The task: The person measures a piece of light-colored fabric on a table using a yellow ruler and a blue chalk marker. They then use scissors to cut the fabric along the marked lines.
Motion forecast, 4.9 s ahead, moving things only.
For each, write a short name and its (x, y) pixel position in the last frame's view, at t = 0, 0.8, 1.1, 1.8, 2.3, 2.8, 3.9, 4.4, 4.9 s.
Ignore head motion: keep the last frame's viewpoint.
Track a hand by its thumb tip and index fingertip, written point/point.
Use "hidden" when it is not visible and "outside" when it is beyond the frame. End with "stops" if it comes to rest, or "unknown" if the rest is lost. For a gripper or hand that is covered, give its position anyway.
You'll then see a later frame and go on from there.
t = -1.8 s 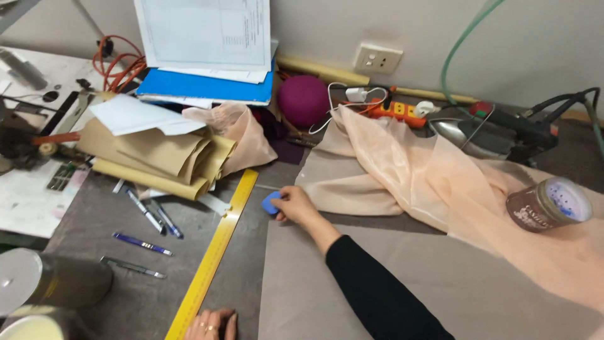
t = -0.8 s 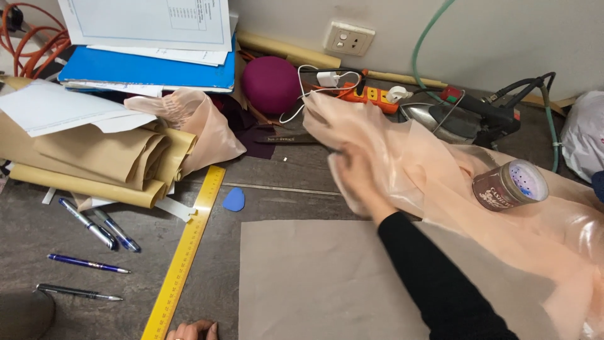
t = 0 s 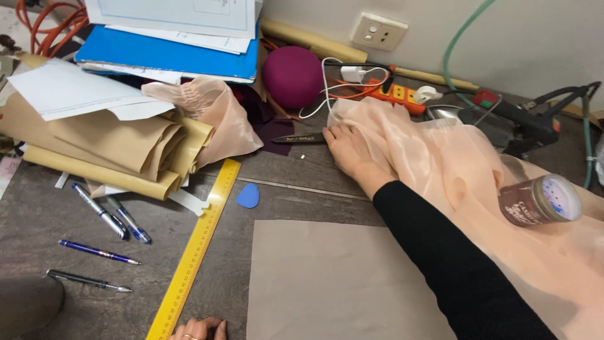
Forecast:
green-handled scissors: (302, 139) (297, 156) (303, 161) (325, 175) outside outside outside outside outside
large sheer peach fabric: (462, 203) (453, 222) stops
left hand: (225, 322)/(219, 326) (223, 321)/(220, 325) (223, 321)/(219, 324) (223, 321)/(217, 325) (295, 329)/(297, 316) outside outside outside outside
right hand: (339, 145)/(325, 128) (327, 156)/(311, 145) (335, 156)/(326, 144) (312, 141)/(311, 112) (432, 316)/(427, 290) outside outside unknown

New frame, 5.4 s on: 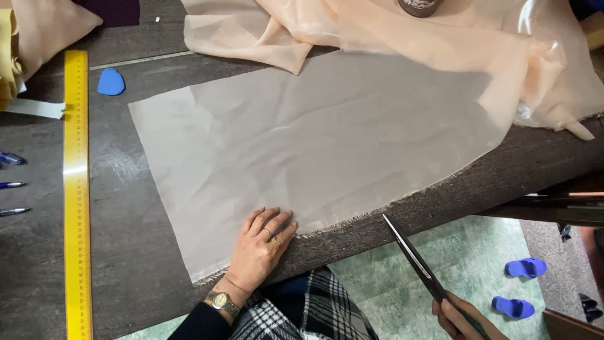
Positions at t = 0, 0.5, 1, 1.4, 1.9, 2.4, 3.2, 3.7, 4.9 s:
green-handled scissors: (434, 285) (428, 283) (422, 273) (417, 264) (418, 261) (423, 263) (424, 264) (424, 260) (414, 263)
yellow ruler: (76, 198) (76, 198) (76, 198) (76, 198) (72, 205) (129, 225) (222, 244) (223, 242) (90, 164)
left hand: (293, 232)/(296, 223) (295, 233)/(297, 223) (295, 234)/(298, 222) (295, 237)/(296, 222) (90, 250)/(50, 250) (84, 274)/(81, 265) (178, 251)/(192, 241) (176, 249)/(189, 242) (182, 230)/(168, 211)
right hand: (440, 299)/(430, 316) (440, 291)/(422, 300) unknown

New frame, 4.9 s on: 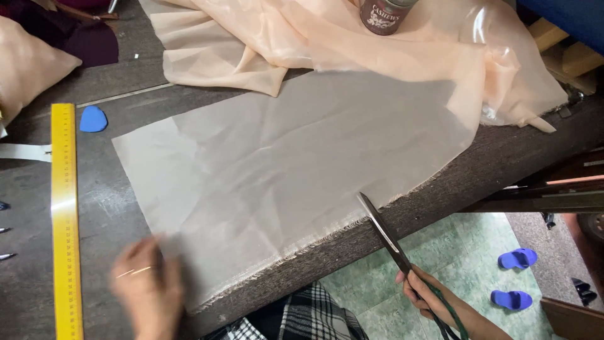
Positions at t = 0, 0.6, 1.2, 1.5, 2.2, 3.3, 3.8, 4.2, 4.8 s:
green-handled scissors: (404, 264) (400, 264) (393, 260) (393, 261) (394, 259) (396, 259) (395, 259) (394, 258) (382, 243)
left hand: (172, 257)/(156, 239) (289, 256)/(284, 208) stops
right hand: (409, 271)/(395, 285) (405, 275)/(390, 283) (396, 271)/(381, 274) (395, 271)/(382, 276) (397, 272)/(384, 268) (396, 268)/(391, 281) (392, 266)/(397, 285) (390, 264)/(393, 282) (376, 244)/(386, 239)

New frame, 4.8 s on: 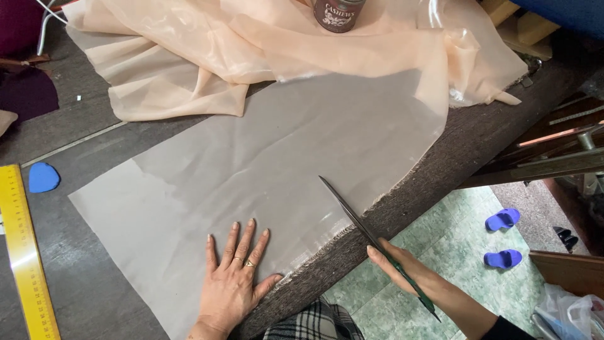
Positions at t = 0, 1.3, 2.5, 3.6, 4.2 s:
green-handled scissors: (375, 243) (359, 222) (325, 181) (318, 171) (319, 166)
left hand: (281, 278)/(267, 232) (280, 280)/(265, 234) (280, 280)/(265, 234) (252, 132)/(237, 101) (262, 144)/(233, 94)
right hand: (369, 247)/(379, 237) (355, 225)/(362, 247) (321, 181)/(332, 206) (315, 167)/(319, 194) (314, 167)/(315, 178)

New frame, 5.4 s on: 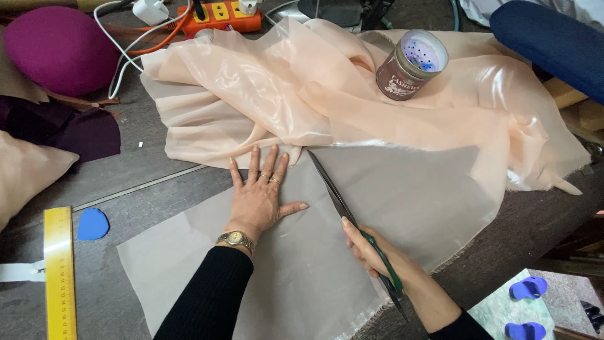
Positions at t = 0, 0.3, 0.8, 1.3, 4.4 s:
green-handled scissors: (350, 220) (348, 220) (351, 215) (370, 261) (200, 313)
large sheer peach fabric: (359, 127) (359, 127) (359, 127) (359, 127) (497, 138)
cashew can with pins: (411, 65) (411, 65) (411, 65) (411, 65) (424, 58)
left hand: (307, 206)/(286, 154) (307, 207)/(285, 154) (310, 206)/(288, 153) (309, 227)/(287, 193) (206, 284)/(214, 297)
right hand: (343, 216)/(355, 246) (339, 214)/(350, 242) (341, 212)/(350, 238) (347, 271)/(359, 264) (414, 73)/(402, 34)

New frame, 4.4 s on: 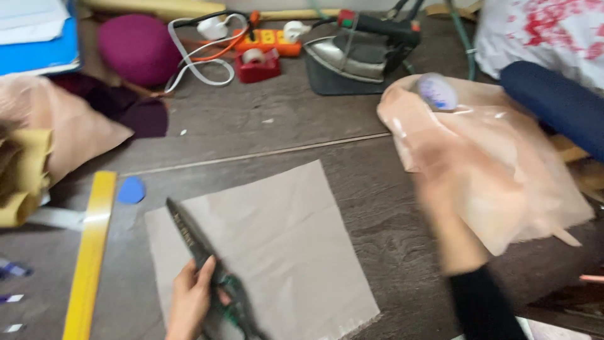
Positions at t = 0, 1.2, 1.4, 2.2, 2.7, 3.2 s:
green-handled scissors: (211, 269) (402, 223) (391, 209) stops
large sheer peach fabric: (486, 165) (468, 160) stops
left hand: (214, 258)/(219, 271) (200, 300)/(194, 273) (165, 254)/(163, 246) (160, 210)/(152, 214) (152, 206)/(149, 212) (153, 206)/(150, 213)
right hand: (417, 99)/(411, 68) (408, 233)/(427, 223) (393, 209)/(396, 200) (322, 162)/(327, 158) stops

